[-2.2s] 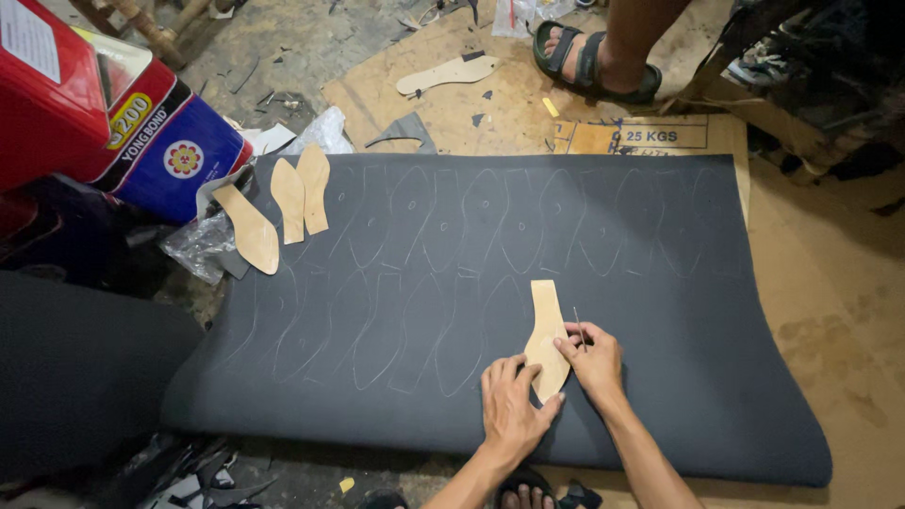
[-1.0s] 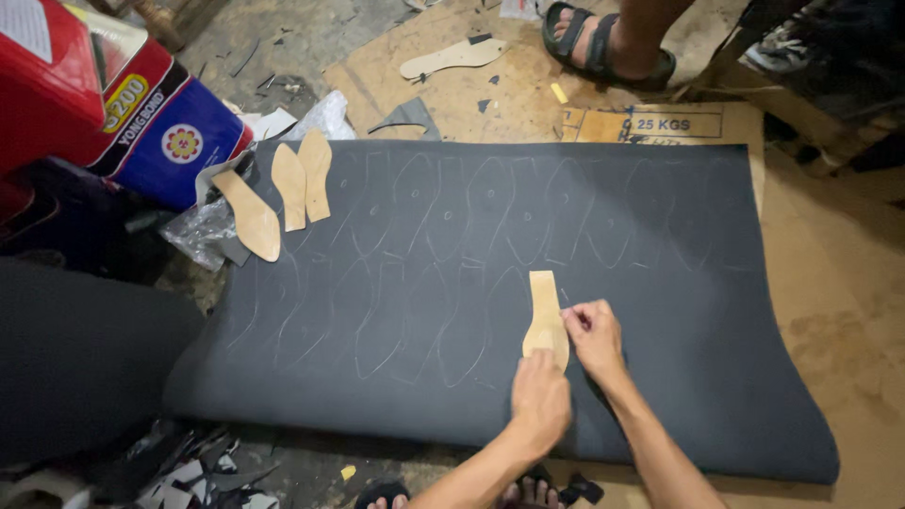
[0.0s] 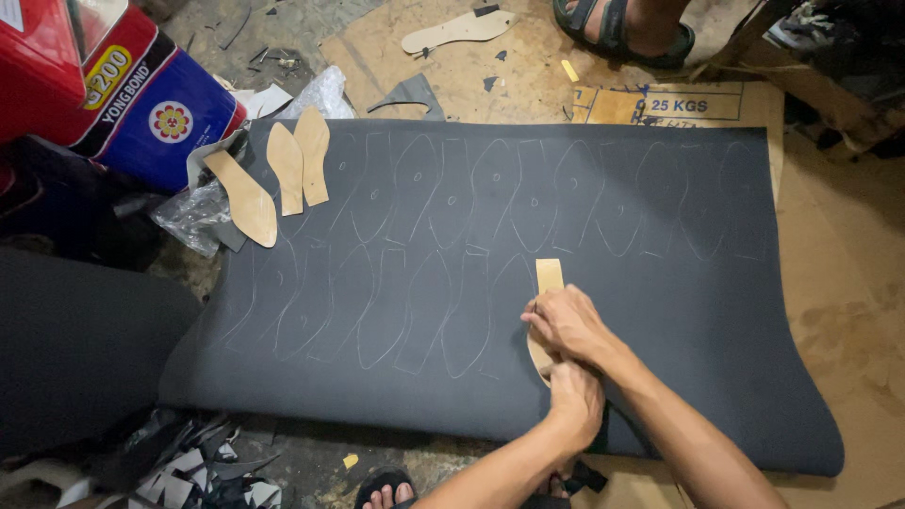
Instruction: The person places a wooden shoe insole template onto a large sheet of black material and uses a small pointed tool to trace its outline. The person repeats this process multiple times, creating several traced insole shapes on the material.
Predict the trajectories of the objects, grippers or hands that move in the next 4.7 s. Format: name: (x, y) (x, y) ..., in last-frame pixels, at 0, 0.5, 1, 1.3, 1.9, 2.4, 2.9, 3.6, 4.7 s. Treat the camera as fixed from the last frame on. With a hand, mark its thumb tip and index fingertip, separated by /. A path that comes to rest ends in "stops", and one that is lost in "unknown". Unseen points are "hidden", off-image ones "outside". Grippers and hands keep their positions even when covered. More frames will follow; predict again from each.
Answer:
tan wooden insole template: (543, 332) (544, 311) (545, 313) (545, 313) (544, 309) (552, 321) stops
thin pointed tracing tool: (534, 308) (541, 259) (543, 251) (546, 247) (571, 249) (575, 318) (579, 297) (550, 373) (585, 352)
left hand: (588, 395)/(584, 383) (576, 344)/(568, 341) (574, 346)/(564, 339) (573, 346)/(563, 332) (571, 344)/(554, 324) (563, 323)/(553, 292) (559, 323)/(554, 289) (558, 320)/(551, 291) (567, 322)/(557, 319)
right hand: (524, 317)/(532, 314) (530, 265)/(538, 266) (532, 258)/(538, 259) (535, 251)/(539, 251) (559, 248)/(561, 248) (572, 311)/(572, 311) (577, 294)/(572, 291) (550, 375)/(547, 372) (581, 353)/(577, 350)

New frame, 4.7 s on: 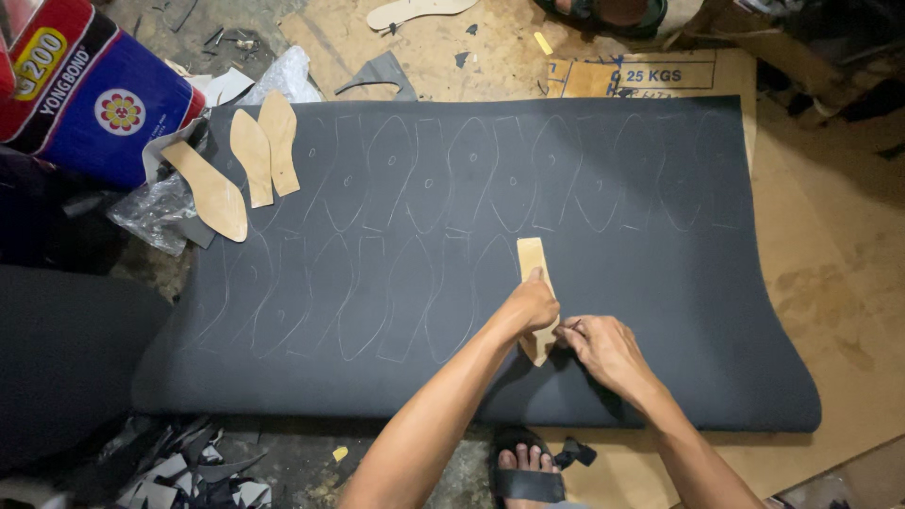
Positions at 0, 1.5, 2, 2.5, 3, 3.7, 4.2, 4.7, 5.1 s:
tan wooden insole template: (537, 297) (603, 324) (581, 302) (575, 297) stops
thin pointed tracing tool: (568, 328) hidden (620, 279) (614, 282) (606, 281) (569, 311) (563, 318) (570, 243) (595, 229)
left hand: (550, 299)/(540, 298) (572, 319)/(576, 310) (591, 361)/(548, 296) (584, 370)/(553, 292) (586, 370)/(579, 338) (614, 392)/(606, 368) (611, 391)/(604, 368) (600, 344)/(588, 323) (601, 342)/(581, 309)
right hand: (564, 329)/(561, 327) (616, 288)/(594, 299) (591, 283)/(595, 280) (586, 283)/(591, 281) (585, 284)/(596, 281) (562, 315)/(569, 324) (553, 323)/(564, 327) (559, 244)/(567, 247) (584, 225)/(585, 234)

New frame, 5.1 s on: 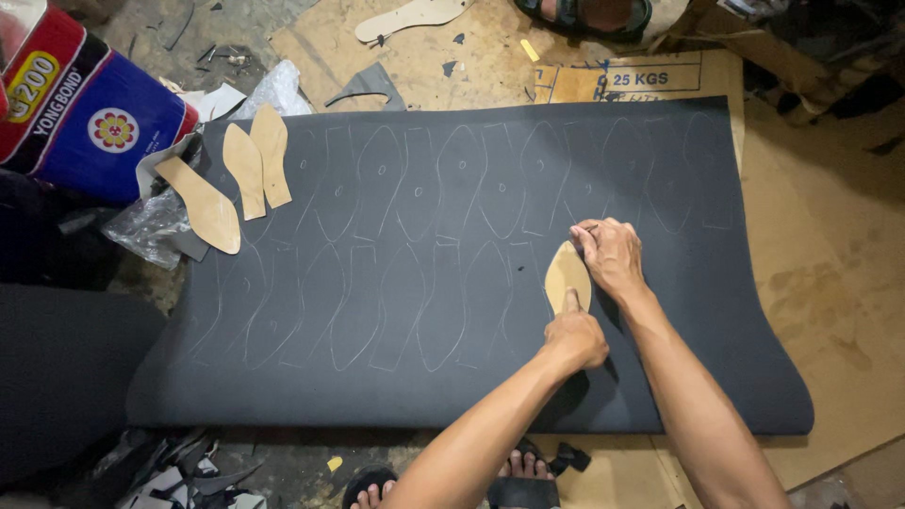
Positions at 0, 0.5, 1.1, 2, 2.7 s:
tan wooden insole template: (567, 297) (568, 300) (571, 298) (599, 291) (614, 312)
thin pointed tracing tool: (587, 232) (600, 274) (589, 361) (627, 315) (645, 281)
left hand: (597, 345)/(577, 312) (586, 326)/(575, 309) (577, 309)/(573, 283) (575, 311)/(575, 296) (555, 348)/(564, 325)
right hand: (576, 228)/(577, 238) (596, 274)/(597, 276) (582, 359)/(580, 363) (617, 317)/(596, 328) (630, 288)/(620, 290)

